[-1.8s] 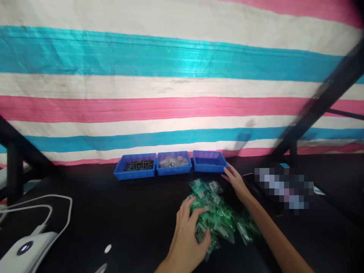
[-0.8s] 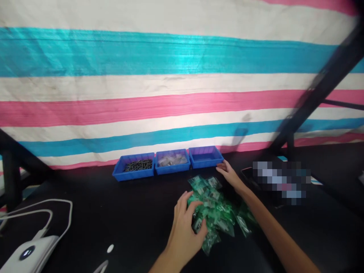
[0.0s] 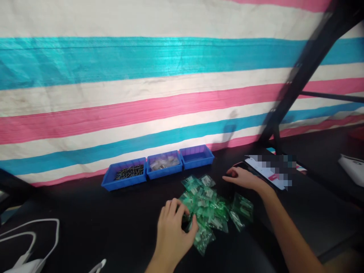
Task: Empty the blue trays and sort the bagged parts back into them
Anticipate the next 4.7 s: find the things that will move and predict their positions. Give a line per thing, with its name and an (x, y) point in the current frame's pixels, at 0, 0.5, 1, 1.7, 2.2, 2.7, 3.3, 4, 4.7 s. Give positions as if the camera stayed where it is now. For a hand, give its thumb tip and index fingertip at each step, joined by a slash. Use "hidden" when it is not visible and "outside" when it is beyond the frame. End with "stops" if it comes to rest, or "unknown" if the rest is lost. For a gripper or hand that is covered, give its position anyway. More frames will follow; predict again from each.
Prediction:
left hand: (190, 216)/(189, 219) (193, 217)/(187, 243) (200, 225)/(194, 254) (191, 212)/(187, 235) (186, 211)/(185, 207) (188, 211)/(189, 203) (194, 217)/(195, 227) (216, 258)/(222, 254) (195, 221)/(194, 201)
right hand: (224, 177)/(229, 175) (236, 208)/(235, 191) (240, 217)/(229, 196) (217, 187)/(223, 183) (219, 175)/(224, 179) (222, 204)/(216, 181) (212, 177)/(209, 171) (209, 180)/(207, 172) (219, 178)/(222, 177)

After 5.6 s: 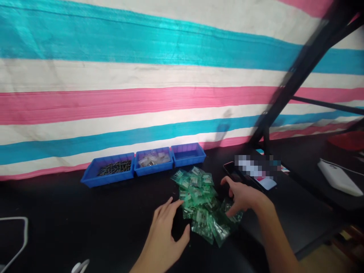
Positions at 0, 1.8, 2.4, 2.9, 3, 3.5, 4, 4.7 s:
blue plastic tray: (154, 161) (154, 161) (153, 166) (149, 170) (144, 177) (151, 190) (164, 201) (168, 200)
pile of green parts bags: (202, 204) (181, 209) (206, 211) stops
pile of clear parts bags: (154, 159) (154, 159) (152, 163) (147, 166) (144, 173) (153, 187) (165, 198) hidden
left hand: (184, 224)/(184, 203) (159, 211)/(158, 201) (146, 199)/(150, 192) (131, 183)/(139, 180) (127, 183)/(138, 178) (129, 185)/(141, 183) (134, 186)/(155, 182) (160, 199)/(158, 192)
right hand: (231, 217)/(222, 188) (192, 204)/(186, 177) (162, 175)/(157, 171) (158, 183)/(152, 180) (157, 188)/(150, 188) (165, 164)/(166, 158) (163, 182)/(163, 179) (157, 197)/(167, 177)

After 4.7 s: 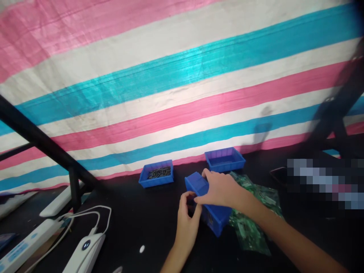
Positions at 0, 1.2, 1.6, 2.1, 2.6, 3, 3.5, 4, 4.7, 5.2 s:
blue plastic tray: (208, 203) (197, 203) (192, 196) (201, 174) (193, 179) (190, 179) (191, 182) (191, 182) (190, 176) (190, 169)
left hand: (201, 202)/(197, 195) (189, 197)/(185, 188) (187, 197)/(183, 188) (193, 197)/(198, 196) (206, 206)/(211, 209) (185, 196)/(183, 188) (180, 195)/(179, 192) (181, 195)/(180, 191) (184, 195)/(179, 183) (168, 190)/(165, 177)
right hand: (198, 199)/(204, 181) (209, 231)/(206, 196) (205, 215)/(194, 189) (211, 176)/(208, 161) (201, 158)/(205, 153) (198, 169)/(202, 154) (216, 177)/(211, 177) (221, 187)/(220, 190) (204, 181)/(205, 180) (201, 174)/(201, 173)

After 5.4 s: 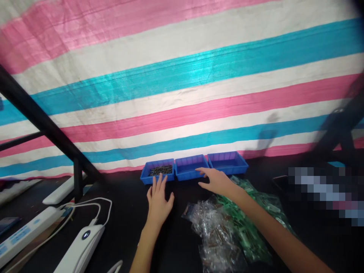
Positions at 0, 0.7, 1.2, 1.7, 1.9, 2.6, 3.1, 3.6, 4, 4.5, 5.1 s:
blue plastic tray: (158, 171) (158, 171) (156, 189) (156, 198) (153, 197) (151, 198) (154, 197) (171, 207) (187, 208) (183, 202) (177, 197)
bunch of metal nails: (160, 170) (160, 170) (157, 187) (158, 196) (155, 195) (153, 195) (156, 194) (176, 201) (185, 207) hidden hidden
left hand: (168, 191)/(167, 176) (167, 191)/(166, 176) (175, 193)/(173, 199) (179, 200)/(175, 209) (176, 196)/(174, 206) (173, 195)/(172, 204) (175, 195)/(175, 202) (191, 215)/(191, 219) (178, 194)/(181, 186) (190, 203)/(188, 192) (183, 198)/(182, 192)
right hand: (201, 183)/(196, 170) (198, 193)/(191, 186) (219, 172)/(214, 167) (216, 171)/(210, 163) (202, 175)/(197, 170) (198, 172)/(193, 168) (197, 171)/(197, 167) (186, 191)/(189, 193) (191, 202)/(195, 197) (186, 225)/(194, 207) (188, 213)/(188, 198)

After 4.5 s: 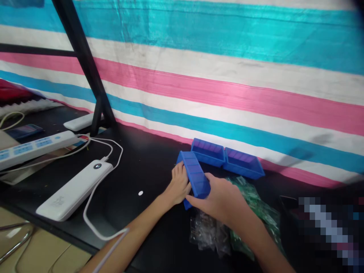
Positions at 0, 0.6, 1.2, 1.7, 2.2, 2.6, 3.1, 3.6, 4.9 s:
blue plastic tray: (193, 177) (192, 170) (199, 166) (213, 159) (207, 164) (180, 142) (177, 142) (174, 142) (174, 142)
left hand: (195, 181)/(195, 171) (189, 173)/(189, 168) (191, 172)/(192, 169) (186, 167)/(188, 169) (193, 177)/(195, 169) (179, 151)/(184, 148) (175, 148)/(179, 149) (202, 161)/(209, 156) (232, 239)/(248, 233)
right hand: (191, 196)/(201, 185) (195, 187)/(198, 175) (203, 177)/(205, 162) (222, 166)/(224, 151) (225, 156)/(221, 151) (227, 154)/(227, 143) (258, 167)/(255, 164) (244, 169)/(234, 164) (245, 189)/(235, 174)

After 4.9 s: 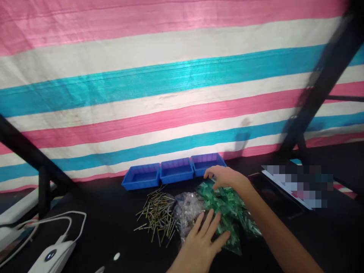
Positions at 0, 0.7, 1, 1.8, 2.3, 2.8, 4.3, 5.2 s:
small green parts bag: (209, 184) (188, 186) (183, 194) (181, 200) (202, 162) (207, 166) stops
small green parts bag: hidden hidden hidden hidden hidden hidden (198, 182) (178, 194)
left hand: (220, 248)/(229, 232) (177, 199)/(175, 194) (184, 203)/(185, 205) (178, 205)/(178, 209) (172, 201)/(179, 203) (175, 202)/(180, 204) (178, 205)/(184, 208) (174, 199)/(173, 199)
right hand: (216, 189)/(205, 179) (185, 184)/(186, 188) (186, 202)/(180, 196) (189, 197)/(192, 197) (207, 164)/(206, 162) (217, 189)/(213, 184) (199, 184)/(192, 183) (186, 199)/(179, 192)

